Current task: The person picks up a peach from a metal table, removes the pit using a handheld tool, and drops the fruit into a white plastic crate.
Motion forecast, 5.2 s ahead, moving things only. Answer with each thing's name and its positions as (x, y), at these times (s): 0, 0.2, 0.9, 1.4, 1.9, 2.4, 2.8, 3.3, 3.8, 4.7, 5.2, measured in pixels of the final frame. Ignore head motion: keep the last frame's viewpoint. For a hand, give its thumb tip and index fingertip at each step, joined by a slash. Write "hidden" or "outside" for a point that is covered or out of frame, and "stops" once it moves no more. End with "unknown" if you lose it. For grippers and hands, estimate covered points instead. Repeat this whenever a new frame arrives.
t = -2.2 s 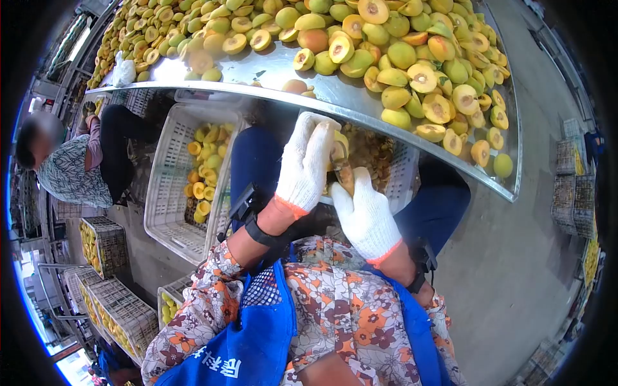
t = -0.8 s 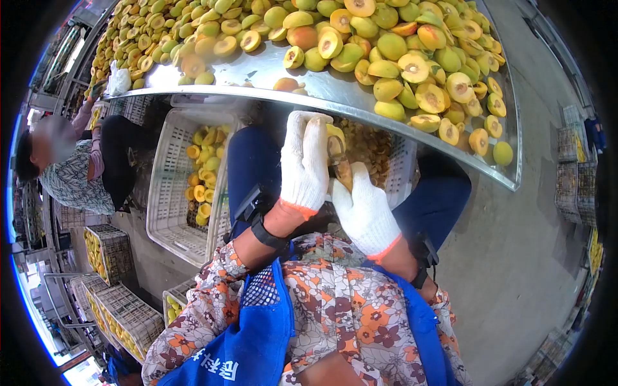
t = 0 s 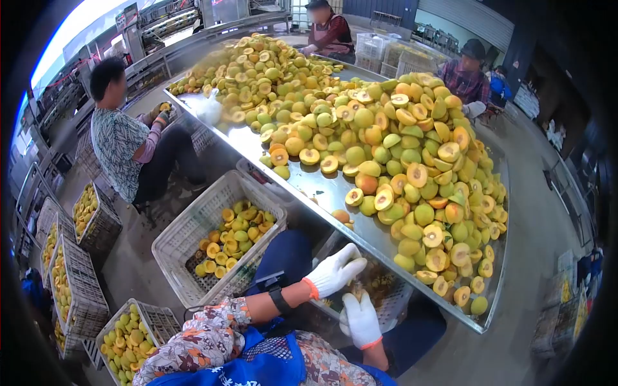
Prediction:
wooden-handled pitting tool: (356, 290) (349, 289) (342, 286) (335, 298) (336, 299) (331, 296) (331, 296) (333, 295) (330, 293) (351, 290) (348, 293)
yellow-green peach half: (353, 267) (346, 271) (333, 261) (338, 272) (339, 277) (340, 275) (340, 276) (345, 278) (342, 283) hidden hidden
yellow-green peach half: (354, 197) (354, 197) (354, 197) (354, 197) (354, 197) (354, 197) (354, 197) (354, 197) (354, 197) (354, 197) (351, 226)
left hand: (364, 266)/(357, 263) (350, 261)/(350, 262) (336, 257)/(337, 255) (344, 272)/(343, 269) (346, 278)/(345, 274) (342, 268)/(345, 272) (344, 273)/(346, 276) (348, 268)/(352, 273) (348, 279)/(349, 285) (291, 201)/(285, 192) (358, 201)/(360, 193)
right hand: (346, 296)/(346, 297) (339, 295)/(346, 294) (329, 290)/(336, 286) (326, 301)/(327, 299) (327, 306)/(328, 306) (327, 304)/(327, 308) (328, 305)/(326, 313) (338, 303)/(327, 313) (336, 302)/(324, 314) (350, 301)/(346, 309) (343, 302)/(343, 308)

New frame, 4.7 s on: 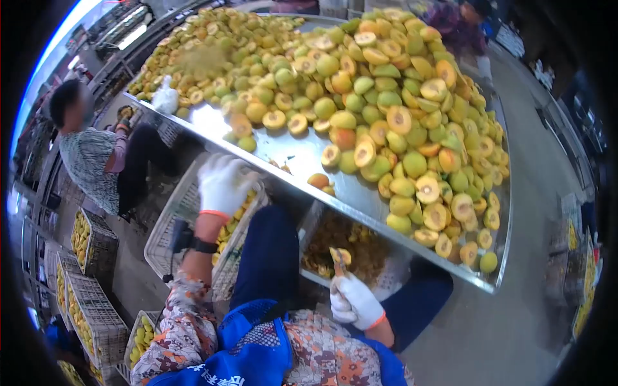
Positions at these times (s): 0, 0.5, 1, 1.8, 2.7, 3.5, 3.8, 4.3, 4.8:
wooden-handled pitting tool: (339, 267) (339, 268) (336, 264) (338, 270) (332, 271) (334, 273) (336, 271) (333, 273) (356, 266)
yellow-green peach half: (330, 155) (329, 191) (326, 246) (319, 250) (323, 254) (327, 256) (327, 251) (327, 255) (346, 251)
left hand: (255, 177)/(246, 169) (334, 160)/(335, 151) (318, 239)/(335, 230) (330, 256)/(330, 245) (313, 228)/(335, 244) (326, 227)/(338, 250) (320, 222)/(338, 243) (316, 223)/(334, 244) (339, 238)/(340, 241)
right hand: (339, 280)/(337, 290) (334, 280)/(336, 285) (327, 280)/(328, 281) (331, 282)/(330, 283) (324, 282)/(338, 273) (324, 284)/(338, 274) (325, 281)/(339, 271) (323, 284)/(340, 276) (344, 290)/(343, 279)

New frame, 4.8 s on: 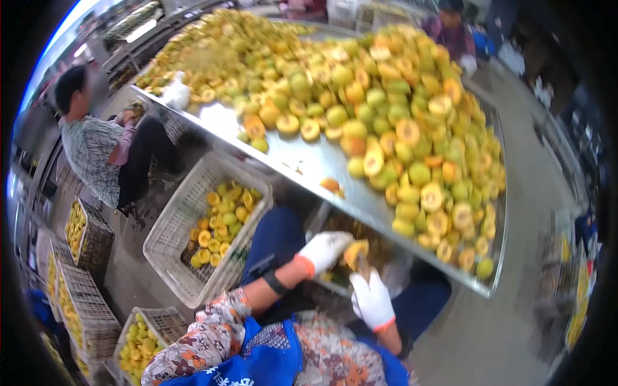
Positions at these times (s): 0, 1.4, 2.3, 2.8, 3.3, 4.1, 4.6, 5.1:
wooden-handled pitting tool: (363, 267) (330, 261) (337, 264) (332, 261) (330, 258) (336, 253) (357, 253) (357, 257)
yellow-green peach half: (354, 253) (334, 241) (343, 243) (341, 245) (339, 243) (332, 219) (291, 201) (330, 221)
left hand: (350, 240)/(349, 243) (337, 235)/(340, 237) (345, 239)/(349, 243) (342, 236)/(349, 245) (338, 231)/(348, 243) (316, 195)/(340, 205) (286, 181)/(302, 191) (323, 200)/(338, 209)
right hand: (351, 291)/(351, 280) (325, 268)/(322, 274) (335, 272)/(333, 283) (336, 270)/(332, 282) (335, 267)/(325, 280) (344, 261)/(331, 274) (352, 264)/(351, 271) (350, 269)/(360, 265)

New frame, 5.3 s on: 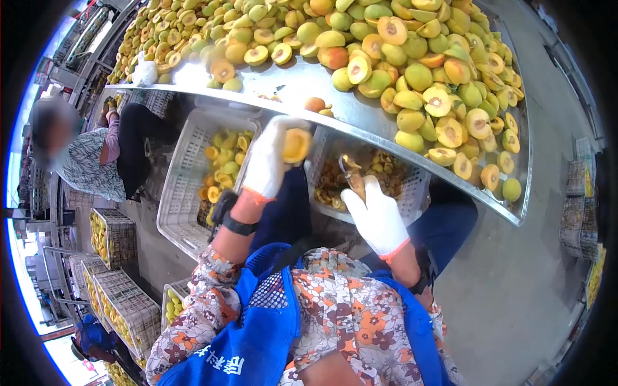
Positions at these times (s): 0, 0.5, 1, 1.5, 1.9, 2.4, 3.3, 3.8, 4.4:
wooden-handled pitting tool: (353, 179) (364, 190) (378, 183) (358, 185) (358, 190) (355, 190) (356, 186) (369, 188) (364, 205)
yellow peach half: (358, 69) (358, 69) (339, 111) (346, 162) (354, 157) (351, 161) (349, 158) (357, 158) (372, 174)
left hand: (284, 125)/(305, 129) (349, 82)/(351, 55) (353, 107)/(349, 94) (332, 133)/(350, 136) (341, 145)/(352, 143) (341, 148)/(352, 142) (335, 147)/(349, 137) (359, 167)/(366, 141) (364, 165)/(371, 166)
right hand: (347, 195)/(362, 187) (358, 203)/(370, 195) (364, 199)/(376, 186) (348, 203)/(361, 191) (345, 213)/(348, 198) (342, 207)/(354, 192) (349, 204)/(349, 195) (356, 216)/(355, 193) (354, 220)/(352, 216)

